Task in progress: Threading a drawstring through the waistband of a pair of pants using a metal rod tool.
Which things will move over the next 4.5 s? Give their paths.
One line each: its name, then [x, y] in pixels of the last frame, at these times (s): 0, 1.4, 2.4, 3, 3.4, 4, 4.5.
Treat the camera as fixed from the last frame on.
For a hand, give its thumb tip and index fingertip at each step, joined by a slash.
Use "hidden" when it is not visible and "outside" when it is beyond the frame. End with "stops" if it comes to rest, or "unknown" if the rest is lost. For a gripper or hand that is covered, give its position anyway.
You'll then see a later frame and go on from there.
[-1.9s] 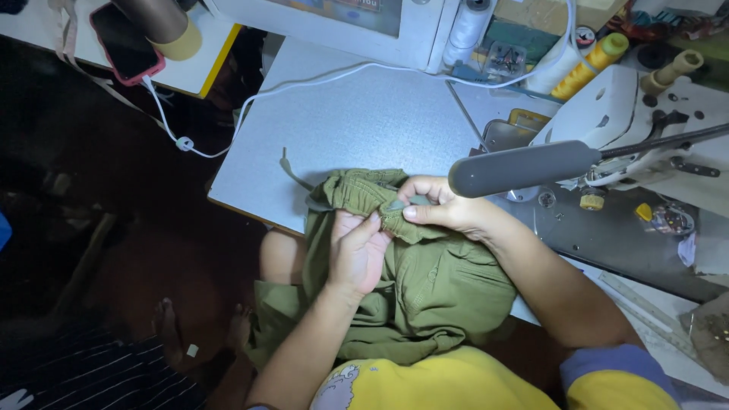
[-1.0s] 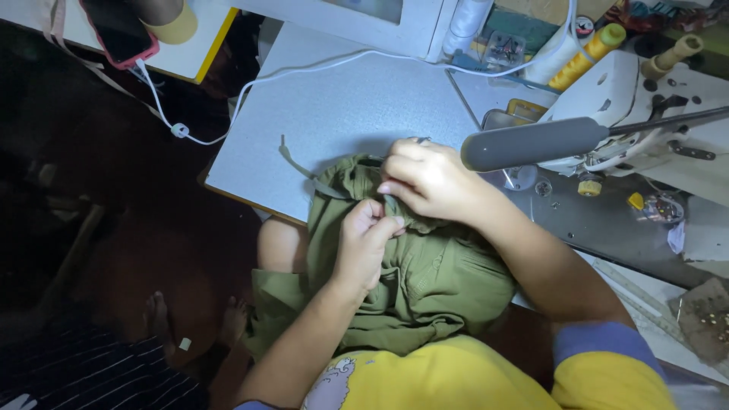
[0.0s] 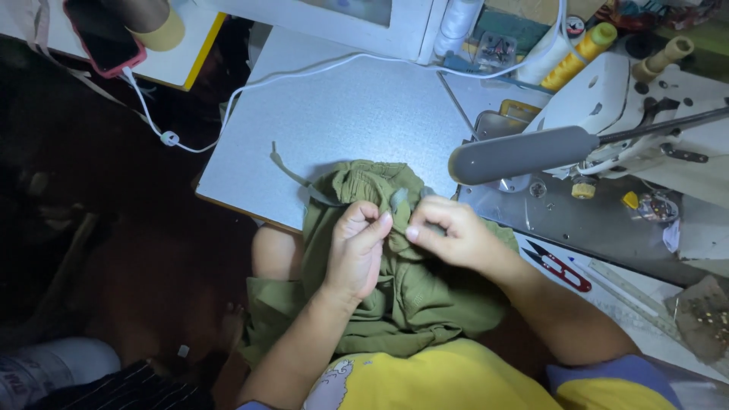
grey-green drawstring: [305, 184] [308, 187] [305, 183] [303, 183] [305, 184] [298, 182] [289, 175]
left hand: [388, 213]/[376, 222] [402, 219]/[388, 224] [395, 214]/[385, 217] [390, 218]/[387, 203] [401, 223]/[398, 193] [393, 177]/[376, 197] [384, 211]/[379, 191]
right hand: [406, 233]/[413, 236] [426, 211]/[419, 206] [418, 200]/[423, 207] [413, 191]/[411, 198] [410, 198]/[410, 202] [429, 170]/[428, 169] [436, 193]/[427, 194]

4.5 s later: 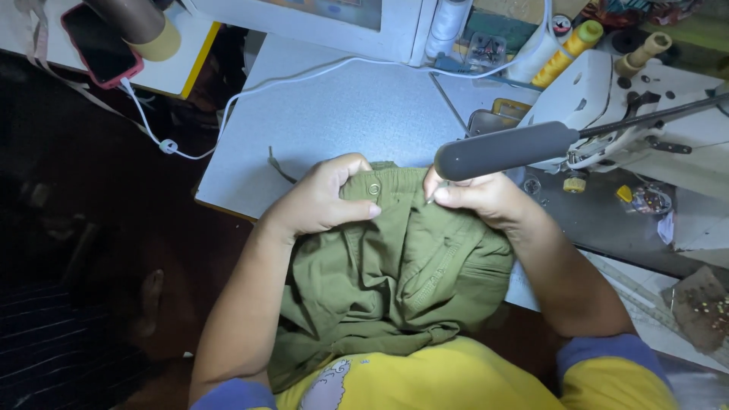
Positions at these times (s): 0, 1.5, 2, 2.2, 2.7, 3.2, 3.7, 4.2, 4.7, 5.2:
olive green pants: [387, 264] [376, 276] [389, 275] [383, 276] [380, 279] [389, 281] [395, 287] [401, 280] stops
grey-green drawstring: [287, 177] [301, 185] [302, 185] [302, 184] [313, 188] stops
long thin metal rod: [452, 108] [452, 108] [452, 108] [452, 108] [452, 108] [452, 108] [452, 108] [452, 108] [449, 116] [579, 318]
left hand: [380, 208]/[375, 189] [371, 213]/[346, 221] [355, 212]/[375, 199] [359, 221]/[387, 186] [377, 209]/[401, 214] [392, 226]/[396, 221] [390, 231]/[381, 248] [391, 245]/[392, 242] [391, 229]/[387, 231] [388, 235]/[379, 232]
right hand: [431, 189]/[422, 191] [432, 301]/[412, 286] [424, 174]/[416, 169] [407, 250]/[413, 216] [428, 205]/[426, 184] [423, 210]/[426, 204] [404, 232]/[412, 233] [452, 198]/[450, 190] [430, 124]/[425, 123] [569, 290]/[493, 276]

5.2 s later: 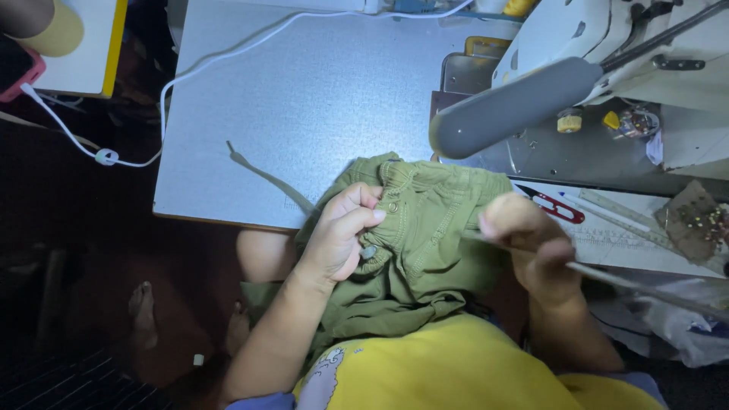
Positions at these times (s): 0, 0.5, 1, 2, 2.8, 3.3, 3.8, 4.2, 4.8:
long thin metal rod: [598, 276] [531, 290] [511, 250] [504, 244] [492, 239] [510, 272] [509, 242] [493, 321] [496, 336]
left hand: [375, 214]/[366, 213] [376, 222]/[367, 215] [372, 209]/[367, 213] [381, 201]/[385, 196] [411, 239]/[393, 201] [412, 227]/[391, 203] [395, 220]/[399, 221] [390, 222]/[392, 225] [394, 229]/[405, 215]
right hand: [583, 246]/[496, 240] [452, 243]/[437, 246] [438, 217]/[424, 235] [442, 215]/[420, 233] [467, 212]/[439, 233] [484, 230]/[451, 237] [479, 212]/[448, 229] [437, 275]/[428, 256] [437, 280]/[432, 264]

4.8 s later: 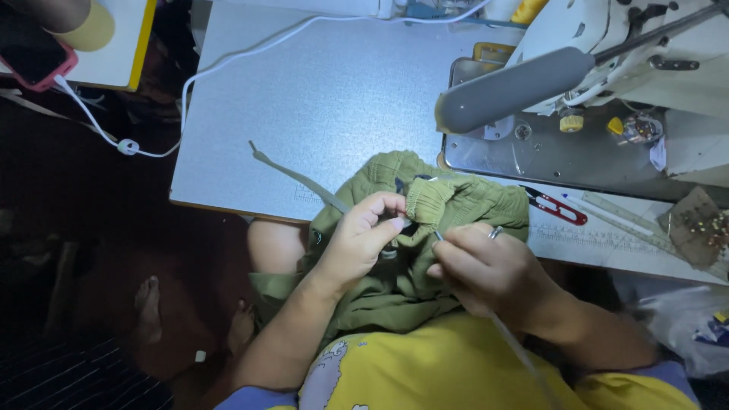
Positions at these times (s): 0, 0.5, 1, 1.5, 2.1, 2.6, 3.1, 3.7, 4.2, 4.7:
olive green pants: [404, 256] [404, 263] [406, 262] [408, 249] [415, 271] [409, 258] [402, 257] [400, 257] [393, 268] [365, 257]
long thin metal rod: [492, 314] [538, 246] [531, 192] [500, 283] [487, 297] [539, 210] [534, 160] [517, 137] [510, 155] [438, 97]
left hand: [399, 220]/[409, 207] [402, 220]/[401, 211] [406, 200]/[400, 199] [446, 256]/[411, 187] [438, 219]/[424, 196] [425, 193]/[412, 196] [400, 182]/[399, 187] [389, 178]/[390, 187] [399, 250]/[397, 209] [341, 196]/[334, 167]
right hand: [438, 264]/[434, 250] [470, 219]/[453, 220] [477, 184]/[458, 198] [451, 256]/[438, 233] [450, 258]/[442, 227] [450, 200]/[443, 187] [447, 184]/[438, 178] [440, 180]/[439, 187] [426, 213]/[435, 224] [359, 171]/[377, 166]

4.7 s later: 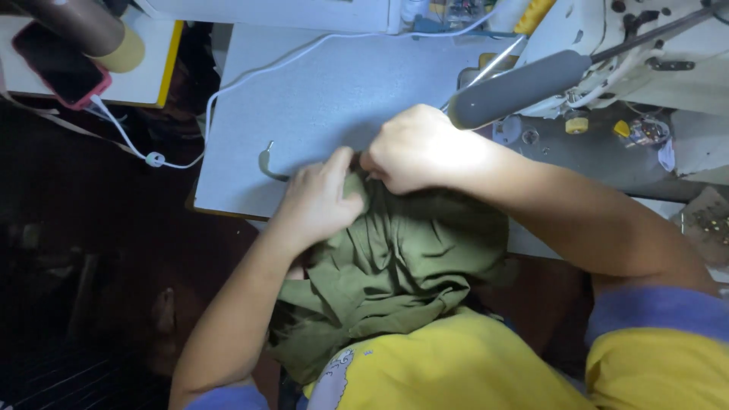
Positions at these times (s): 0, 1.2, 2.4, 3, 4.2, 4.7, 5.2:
olive green pants: [382, 260] [369, 243] [372, 245] [376, 245] [380, 248] [385, 249] [387, 255]
long thin metal rod: [449, 105] [452, 131] [446, 128] [455, 159] [464, 151] [447, 151] [478, 183]
left hand: [357, 201]/[351, 173] [341, 192]/[352, 161] [351, 192]/[359, 158] [351, 189]/[354, 154] [351, 189]/[342, 155] [357, 193]/[346, 161] [339, 186]/[350, 183]
right hand: [374, 177]/[392, 172] [374, 163]/[385, 169] [374, 164]/[382, 170] [380, 166]/[384, 171] [387, 163]/[396, 172] [373, 175]/[376, 178] [395, 195]/[388, 185]

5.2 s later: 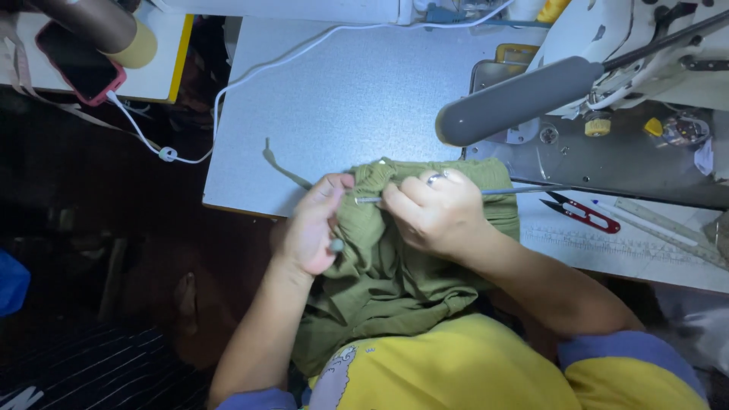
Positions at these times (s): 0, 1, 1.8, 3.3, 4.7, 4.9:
olive green pants: [390, 260] [394, 253] [334, 178] [353, 170] stops
grey-green drawstring: [287, 174] [287, 174] [298, 209] [322, 203] stops
long thin metal rod: [484, 191] [467, 231] [383, 70] [514, 206] [542, 218] [535, 218]
left hand: [342, 188]/[354, 185] [329, 209]/[325, 190] [370, 169]/[365, 148] [432, 186]/[397, 156] [405, 164]/[405, 170] [405, 162]/[405, 167]
right hand: [396, 202]/[389, 191] [458, 230]/[474, 179] [382, 88]/[392, 66] [444, 183]/[437, 176] [459, 186]/[445, 173] [455, 186]/[444, 174]

